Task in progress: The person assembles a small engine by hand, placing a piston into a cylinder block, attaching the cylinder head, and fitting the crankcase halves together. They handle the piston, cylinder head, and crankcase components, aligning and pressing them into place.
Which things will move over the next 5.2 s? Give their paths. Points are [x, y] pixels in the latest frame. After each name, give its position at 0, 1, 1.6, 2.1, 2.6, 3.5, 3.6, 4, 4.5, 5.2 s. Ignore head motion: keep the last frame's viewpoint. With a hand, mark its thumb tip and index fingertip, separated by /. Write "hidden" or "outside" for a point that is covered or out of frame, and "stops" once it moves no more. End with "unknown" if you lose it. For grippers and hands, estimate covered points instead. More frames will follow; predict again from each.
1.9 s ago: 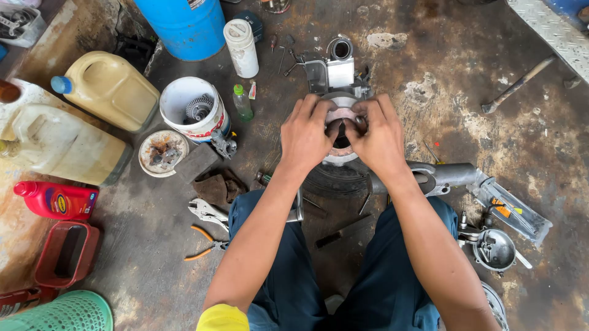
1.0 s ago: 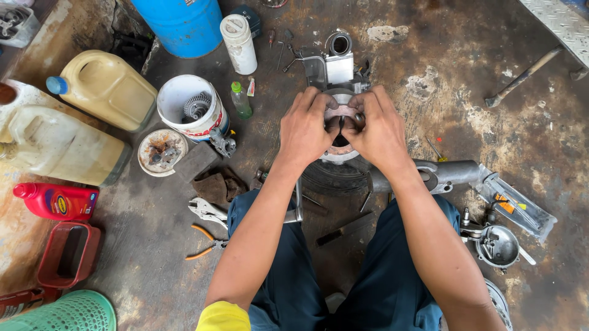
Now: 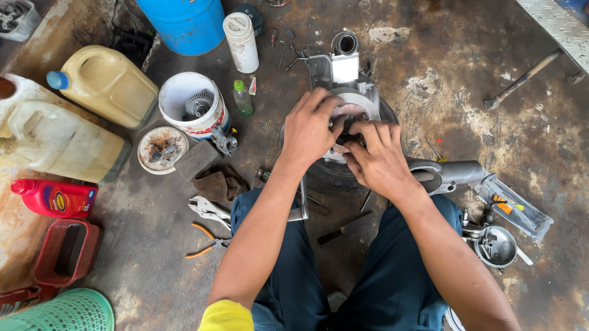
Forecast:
left hand: [340, 114]/[340, 107] [339, 120]/[337, 100] [326, 148]/[336, 139] [331, 140]/[327, 143] [333, 146]/[336, 137] [342, 113]/[341, 106] [342, 114]/[341, 107] [331, 128]/[320, 114] [327, 124]/[319, 122] [319, 133]/[319, 115]
right hand: [348, 153]/[351, 147] [348, 156]/[352, 145] [348, 151]/[353, 148] [348, 151]/[351, 149] [351, 148]/[353, 146] [355, 116]/[360, 106] [356, 117]/[360, 106] [362, 129]/[376, 125] [360, 129]/[373, 129] [327, 150]/[330, 128]

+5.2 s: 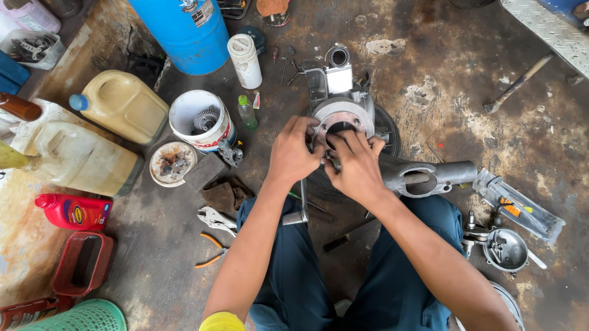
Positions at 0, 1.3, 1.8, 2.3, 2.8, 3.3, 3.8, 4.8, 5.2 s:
left hand: [317, 143]/[316, 126] [339, 122]/[336, 116] [338, 123]/[338, 112] [338, 124]/[339, 115] [338, 123]/[339, 116] [337, 125]/[338, 116] [333, 140]/[320, 133] [323, 122]/[299, 113] [333, 119]/[320, 124]
right hand: [326, 159]/[327, 138] [351, 125]/[355, 115] [350, 124]/[352, 112] [350, 125]/[348, 115] [347, 126]/[344, 111] [346, 124]/[344, 115] [341, 129]/[339, 119] [365, 115]/[373, 105] [360, 114]/[366, 112]

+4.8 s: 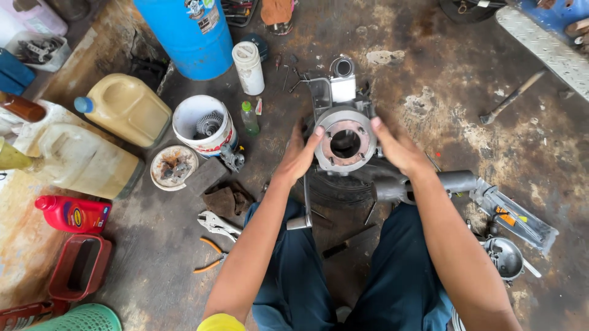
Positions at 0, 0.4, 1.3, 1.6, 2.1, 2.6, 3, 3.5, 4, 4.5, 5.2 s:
left hand: [327, 126]/[303, 117] [337, 124]/[323, 128] [323, 96]/[317, 116] [331, 92]/[323, 119] [327, 87]/[318, 113] [328, 122]/[311, 116] [323, 134]/[315, 121] [325, 133]/[315, 118] [307, 105]/[299, 118] [315, 117]/[316, 124] [308, 128]/[311, 126]
right hand: [369, 120]/[376, 110] [363, 119]/[369, 117] [351, 119]/[361, 113] [348, 120]/[358, 113] [344, 121]/[353, 110] [343, 120]/[351, 107] [347, 118]/[355, 106] [348, 118]/[356, 107] [368, 103]/[363, 111] [371, 109]/[364, 119] [371, 115]/[363, 118]

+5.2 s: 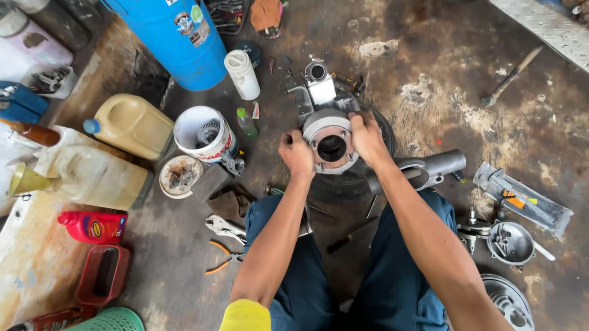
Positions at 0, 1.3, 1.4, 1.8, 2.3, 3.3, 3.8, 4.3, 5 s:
left hand: [296, 130]/[299, 129] [306, 112]/[298, 123] [305, 113]/[298, 123] [305, 112]/[298, 122] [306, 116]/[299, 126] [301, 112]/[296, 126] [301, 116]/[297, 130] [300, 115]/[301, 133] [301, 110]/[300, 130]

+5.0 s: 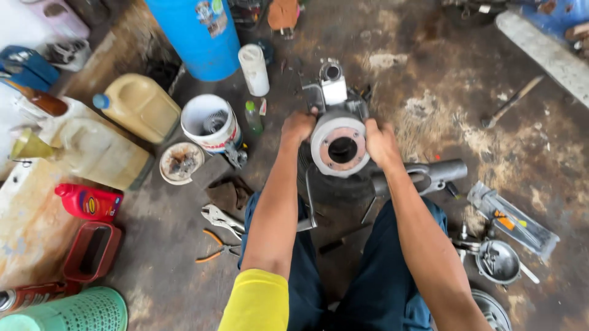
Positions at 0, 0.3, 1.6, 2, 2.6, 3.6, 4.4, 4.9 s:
left hand: [317, 104]/[313, 125] [320, 104]/[315, 124] [316, 107]/[312, 125] [313, 107]/[312, 124] [311, 106]/[313, 126] [321, 110]/[320, 132] [303, 115]/[310, 136] [303, 83]/[302, 106]
right hand: [371, 111]/[368, 120] [367, 106]/[370, 112] [370, 112]/[361, 121] [367, 108]/[364, 119] [367, 110]/[364, 125] [376, 106]/[372, 128] [365, 115]/[363, 127] [372, 129]/[372, 135]

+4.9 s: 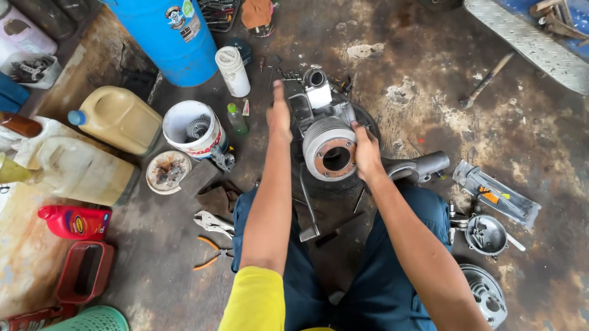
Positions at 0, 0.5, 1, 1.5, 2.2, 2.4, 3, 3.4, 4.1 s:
grey metal engine with finned cylinder: [328, 135] [337, 143] [344, 146] [348, 142] [340, 114] [338, 114] [324, 120] [323, 122] [327, 114]
left hand: [279, 79]/[281, 102] [308, 87]/[302, 88] [317, 99]/[315, 105] [330, 99]/[321, 101] [341, 78]/[339, 84] [337, 77]/[334, 83] [310, 102]/[307, 110] [304, 99]/[295, 99] [311, 129]/[306, 126]
right hand: [351, 119]/[352, 124] [363, 139]/[360, 139] [375, 126]/[364, 141] [354, 103]/[355, 128] [363, 91]/[352, 98] [356, 92]/[346, 98] [340, 107]/[348, 108] [335, 108]/[350, 113] [335, 126]/[343, 134]

